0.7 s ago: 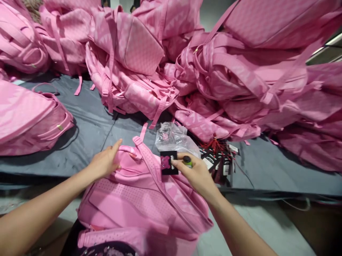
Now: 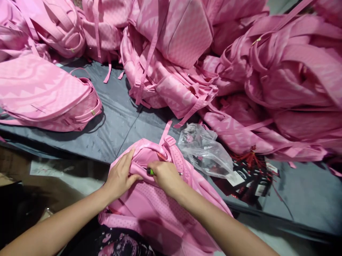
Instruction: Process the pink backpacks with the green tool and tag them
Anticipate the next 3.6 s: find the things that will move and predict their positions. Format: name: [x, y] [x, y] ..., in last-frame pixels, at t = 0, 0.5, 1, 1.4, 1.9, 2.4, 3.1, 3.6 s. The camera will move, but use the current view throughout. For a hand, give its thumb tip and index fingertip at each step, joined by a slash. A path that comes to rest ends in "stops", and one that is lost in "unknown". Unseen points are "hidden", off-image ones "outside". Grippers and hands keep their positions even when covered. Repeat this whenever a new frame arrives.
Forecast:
pink backpack: [159, 198] [157, 197] [153, 198] [155, 200] [156, 203] [145, 198] [150, 195] [168, 204]
small green and black tool: [151, 171] [148, 173] [143, 168] [144, 166] [152, 164] [175, 180] [210, 203] [200, 209]
left hand: [139, 175]/[134, 149] [140, 175]/[133, 148] [140, 175]/[132, 149] [141, 177]/[132, 149] [140, 179]/[138, 153] [137, 180]/[136, 158] [137, 182]/[136, 162] [170, 185]/[171, 188]
right hand: [146, 174]/[151, 175] [142, 176]/[149, 176] [141, 171]/[140, 170] [142, 168]/[138, 167] [146, 166]/[146, 161] unknown

